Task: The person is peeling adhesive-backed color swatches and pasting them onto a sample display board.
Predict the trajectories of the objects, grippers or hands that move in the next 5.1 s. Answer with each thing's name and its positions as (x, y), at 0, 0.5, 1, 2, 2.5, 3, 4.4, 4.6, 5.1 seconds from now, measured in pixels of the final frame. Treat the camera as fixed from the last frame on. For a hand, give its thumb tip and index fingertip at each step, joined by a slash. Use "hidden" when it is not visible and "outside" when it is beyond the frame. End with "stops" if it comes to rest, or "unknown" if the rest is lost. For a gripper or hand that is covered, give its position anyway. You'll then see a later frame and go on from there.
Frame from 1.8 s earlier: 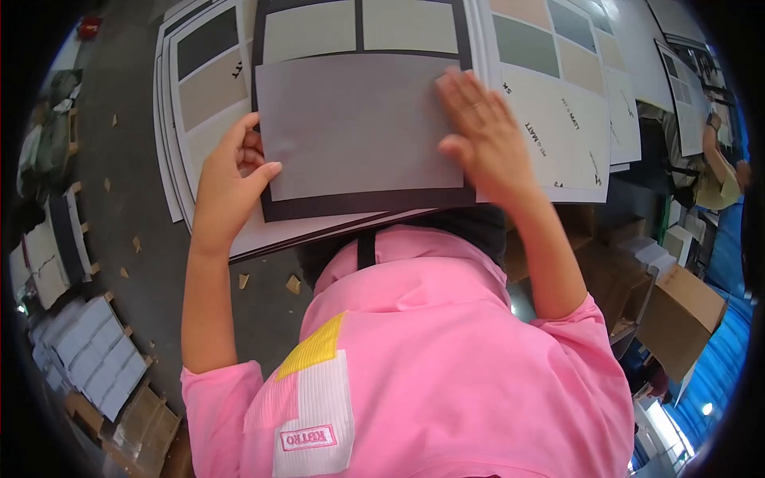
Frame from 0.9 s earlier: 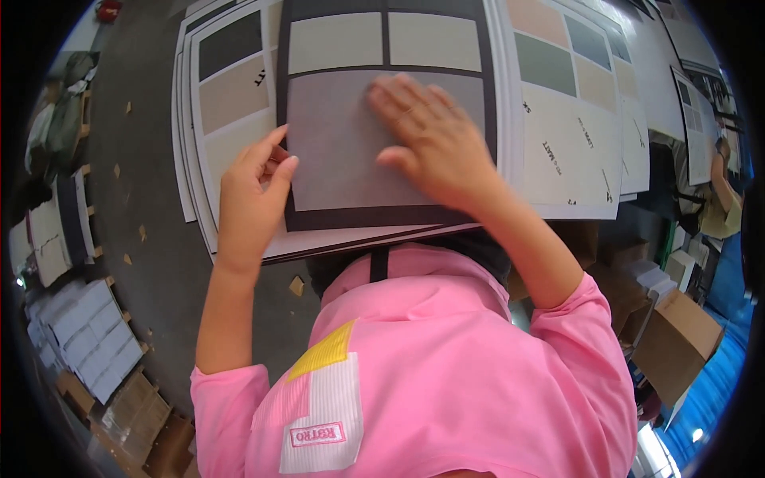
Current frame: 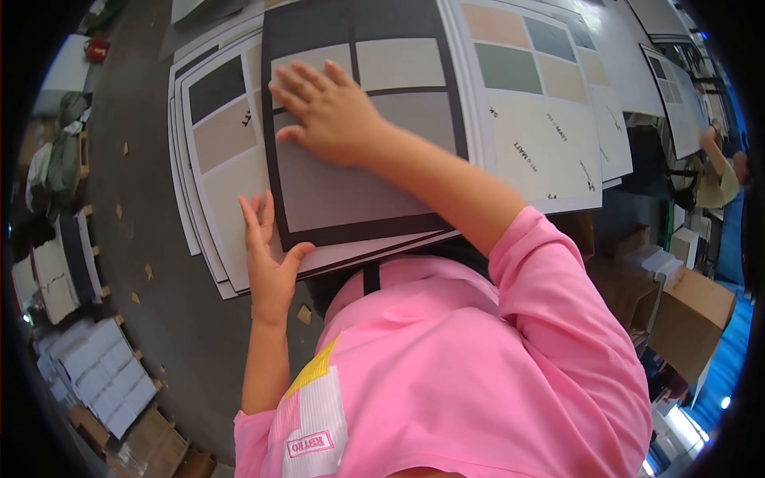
sample board with pastel swatches: (452, 114) (445, 105) (486, 93) (509, 83) (518, 97) (591, 98) (543, 82) stops
sample board with beige swatches and dark flap: (227, 161) (227, 161) (227, 161) (271, 159) (301, 257) (463, 95) (403, 93) (409, 83) (409, 83)
large gray swatch: (368, 161) (368, 161) (431, 155) (470, 145) (539, 116) stops
left hand: (308, 243)/(242, 193) (301, 244)/(249, 193) (365, 248)/(326, 189) (231, 244)/(199, 233) (364, 435)/(267, 191) (517, 237)/(566, 199) (438, 223)/(456, 177) outside outside
right hand: (280, 137)/(275, 85) (572, 141)/(603, 135) (621, 142)/(632, 145) (409, 257)/(382, 201) (549, 145)/(475, 109) (601, 149)/(559, 140) (537, 131)/(549, 65) (461, 158)/(474, 104) (464, 157)/(477, 106)

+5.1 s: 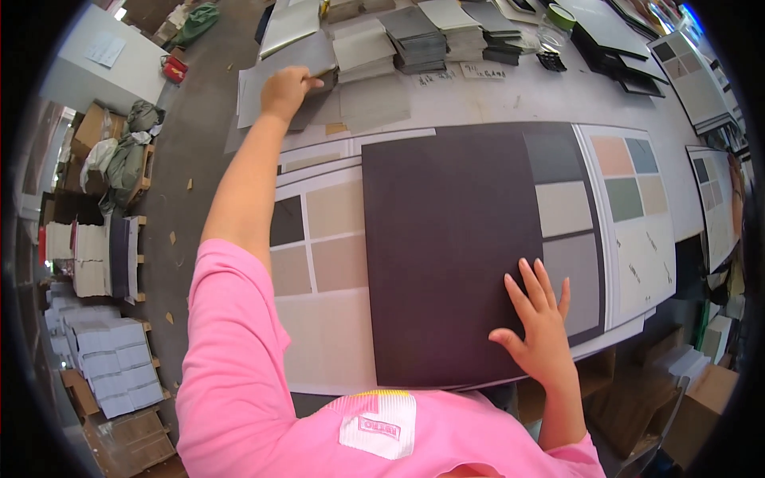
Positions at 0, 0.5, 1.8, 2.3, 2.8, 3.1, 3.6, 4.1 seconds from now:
large gray swatch: (287, 74) (416, 379) (479, 451) (484, 460) (495, 457) (498, 455) (500, 462) (507, 471)
left hand: (316, 79)/(303, 79) (474, 323)/(468, 303) (485, 371)/(520, 299) (484, 371)/(519, 298) (485, 375)/(521, 297) (485, 375)/(521, 297) (486, 374)/(516, 296) (505, 361)/(537, 311)
right hand: (488, 333)/(512, 280) (473, 310)/(476, 292) (497, 336)/(497, 340) (505, 337)/(498, 340) (506, 337)/(503, 337) (499, 341)/(498, 343) (509, 347)/(501, 347) (519, 357)/(511, 352)

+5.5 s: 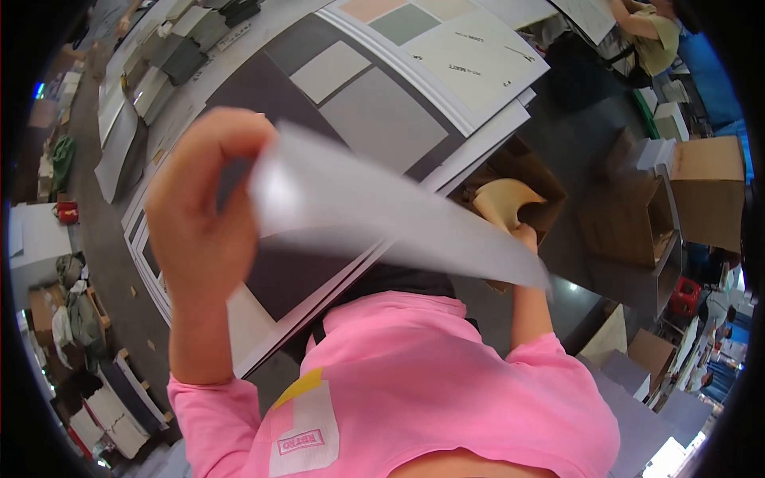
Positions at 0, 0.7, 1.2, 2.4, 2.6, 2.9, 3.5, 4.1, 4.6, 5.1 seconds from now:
large gray swatch: (388, 209) (370, 163) (299, 200) (312, 203) (328, 192) (310, 205) (306, 210) (300, 213) stops
left hand: (283, 167)/(286, 147) (252, 171)/(248, 163) (237, 271)/(231, 267) (263, 272)/(250, 260) unknown
right hand: (510, 227)/(511, 231) (496, 196)/(476, 182) (367, 148)/(361, 136) (363, 173)/(363, 158) (363, 173)/(363, 158) (364, 173)/(364, 157) (362, 177)/(359, 159) (356, 180)/(357, 160) stops

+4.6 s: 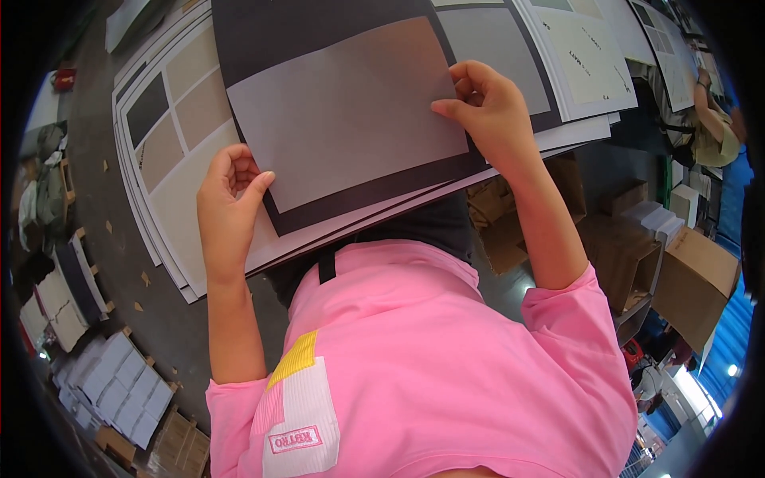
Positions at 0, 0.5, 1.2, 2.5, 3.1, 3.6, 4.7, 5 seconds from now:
small light gray swatch: hidden hidden hidden hidden hidden outside (292, 177) (286, 169)
left hand: (269, 172)/(254, 154) (270, 174)/(255, 153) (271, 174)/(256, 156) (256, 168)/(224, 136) outside outside (369, 185)/(344, 86) (371, 189)/(334, 73)
right hand: (437, 106)/(445, 83) (437, 105)/(446, 86) (340, 213)/(335, 140) (297, 134)/(303, 71) (313, 183)/(309, 112) (417, 105)/(446, 57) (325, 124)/(334, 135) (320, 124)/(337, 134)

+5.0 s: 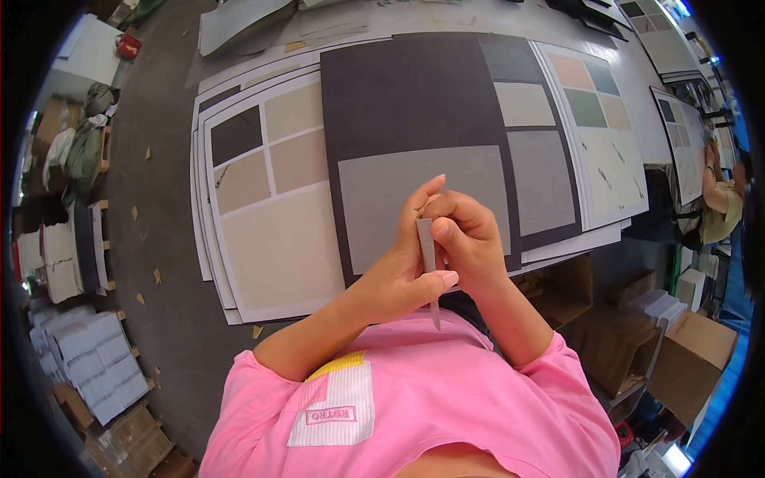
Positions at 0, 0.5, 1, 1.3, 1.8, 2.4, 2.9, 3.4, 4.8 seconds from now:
small light gray swatch: (428, 265) (431, 261) (414, 247) (417, 252) (423, 250) (424, 252) (461, 249) (415, 150) (369, 121)
small tan backing paper: hidden hidden hidden hidden hidden hidden (460, 218) (520, 197) (449, 145)
left hand: (448, 277)/(432, 180) (450, 281)/(435, 175) (426, 257)/(421, 167) (429, 265)/(432, 175) (437, 266)/(437, 178) (433, 267)/(440, 184) (428, 241)/(442, 236) (366, 178)/(347, 161) (342, 132)/(337, 125)
right hand: (426, 225)/(432, 233) (428, 227)/(433, 234) (438, 236)/(427, 231) (440, 243)/(431, 243) (439, 239)/(433, 233) (440, 245)/(438, 245) (487, 202)/(477, 214) (547, 139)/(510, 130) (412, 120)/(426, 124)

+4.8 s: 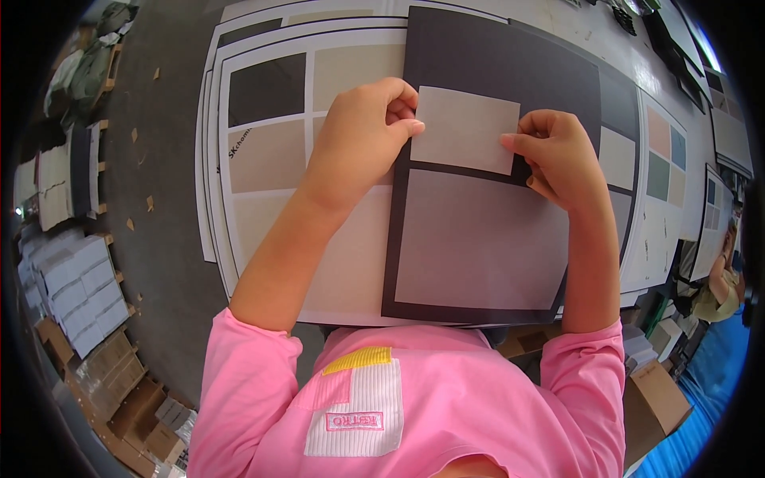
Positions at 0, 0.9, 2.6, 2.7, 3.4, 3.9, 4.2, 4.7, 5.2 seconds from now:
small light gray swatch: hidden hidden outside outside (559, 227) (532, 262) (529, 262) (519, 275) (519, 272)
left hand: (419, 124)/(412, 110) (412, 124)/(407, 109) outside outside (570, 267)/(570, 169) (525, 295)/(570, 200) (530, 291)/(556, 175) (521, 297)/(545, 174) (519, 299)/(548, 177)
right hand: (508, 138)/(521, 149) (506, 143)/(516, 151) (649, 343)/(648, 342) (654, 337)/(653, 336) (565, 254)/(570, 234) (552, 252)/(544, 253) (549, 253)/(539, 260) (543, 246)/(538, 246) (548, 249)/(542, 250)

